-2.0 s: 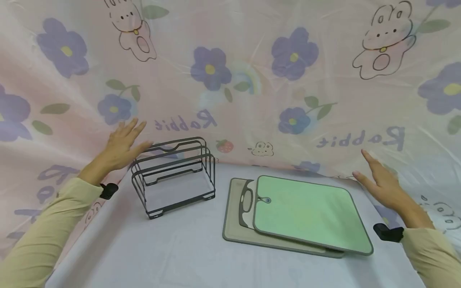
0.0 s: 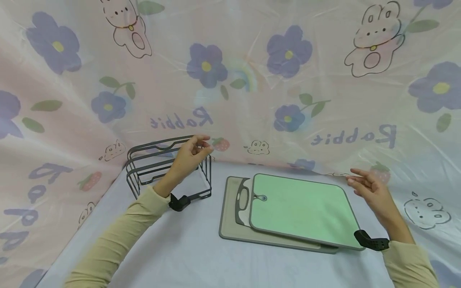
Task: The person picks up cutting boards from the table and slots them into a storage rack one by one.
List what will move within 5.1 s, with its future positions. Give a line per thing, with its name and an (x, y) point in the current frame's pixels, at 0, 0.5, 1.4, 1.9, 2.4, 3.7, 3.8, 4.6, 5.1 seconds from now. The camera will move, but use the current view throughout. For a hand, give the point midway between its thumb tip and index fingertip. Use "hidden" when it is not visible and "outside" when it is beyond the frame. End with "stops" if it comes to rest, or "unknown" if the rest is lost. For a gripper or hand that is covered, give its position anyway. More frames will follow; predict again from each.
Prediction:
left hand: (213, 144) (221, 151) (239, 165) (242, 173) (243, 179) (250, 195) (251, 197) (255, 201) (256, 203)
right hand: (353, 177) (353, 182) (356, 191) (357, 198) (357, 204) (358, 212) (358, 213) (354, 219) (352, 217)

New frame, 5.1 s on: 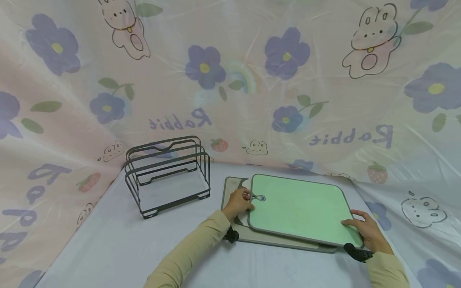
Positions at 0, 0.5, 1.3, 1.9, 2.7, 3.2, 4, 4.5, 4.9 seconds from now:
green cutting board with gray rim: (301, 209) (301, 208) (301, 207) (299, 207) (292, 203) (289, 200) (285, 193) stops
left hand: (254, 203) (255, 203) (255, 199) (254, 198) (247, 191) (243, 187) (235, 178) stops
right hand: (349, 217) (348, 217) (349, 216) (348, 215) (342, 209) (338, 206) (339, 197) (343, 192) (343, 194)

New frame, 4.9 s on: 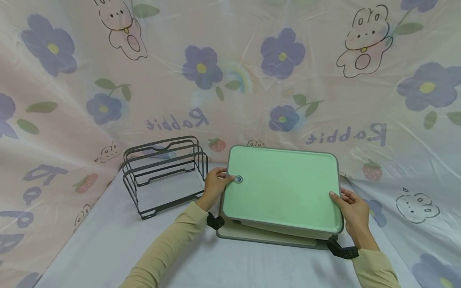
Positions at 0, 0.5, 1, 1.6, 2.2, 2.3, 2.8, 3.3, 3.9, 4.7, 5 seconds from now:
green cutting board with gray rim: (282, 189) (284, 184) (286, 179) (287, 171) (288, 163) (289, 161) (290, 155) (290, 146) (286, 132) (273, 112) (266, 107)
left hand: (233, 174) (233, 170) (234, 165) (232, 157) (231, 148) (231, 147) (230, 142) (228, 134) (222, 121) (210, 105) (204, 102)
right hand: (339, 192) (340, 190) (343, 185) (347, 177) (349, 170) (350, 168) (352, 162) (352, 154) (347, 139) (334, 119) (326, 114)

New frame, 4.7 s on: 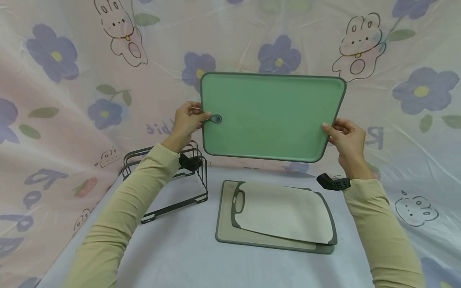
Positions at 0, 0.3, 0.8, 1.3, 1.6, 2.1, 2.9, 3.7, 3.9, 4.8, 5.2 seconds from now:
green cutting board with gray rim: (270, 116) (263, 111) (250, 105) (234, 100) (224, 99) (208, 96) (184, 101) (165, 106) (160, 108) (154, 124) (154, 130)
left hand: (209, 110) (203, 106) (192, 101) (177, 98) (166, 97) (150, 96) (125, 101) (101, 107) (95, 109) (93, 126) (94, 133)
right hand: (330, 122) (322, 117) (309, 109) (292, 105) (282, 102) (268, 99) (245, 102) (227, 103) (222, 104) (214, 118) (212, 125)

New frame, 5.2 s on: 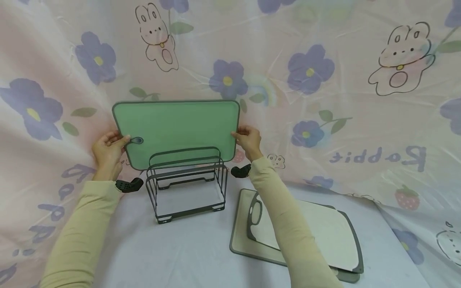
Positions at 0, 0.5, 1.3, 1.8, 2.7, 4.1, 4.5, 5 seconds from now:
green cutting board with gray rim: (179, 134) (181, 139) (183, 146) (185, 150) (184, 155) stops
left hand: (125, 133) (128, 137) (133, 144) (136, 148) (136, 154) (137, 153) (133, 150) (134, 141)
right hand: (235, 131) (236, 136) (236, 143) (237, 147) (236, 152) (235, 151) (236, 149) (241, 145)

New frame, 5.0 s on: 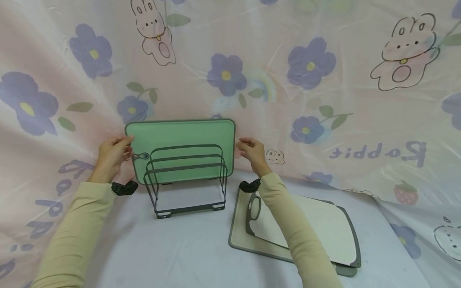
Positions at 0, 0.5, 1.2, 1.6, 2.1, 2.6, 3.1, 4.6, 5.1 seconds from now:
left hand: (131, 137) (150, 130) (187, 130) (210, 135) (233, 145) (249, 155) (257, 166) (253, 195) (254, 204)
right hand: (240, 142) (246, 139) (267, 141) (285, 144) (307, 153) (328, 163) (346, 176) (358, 215) (360, 226)

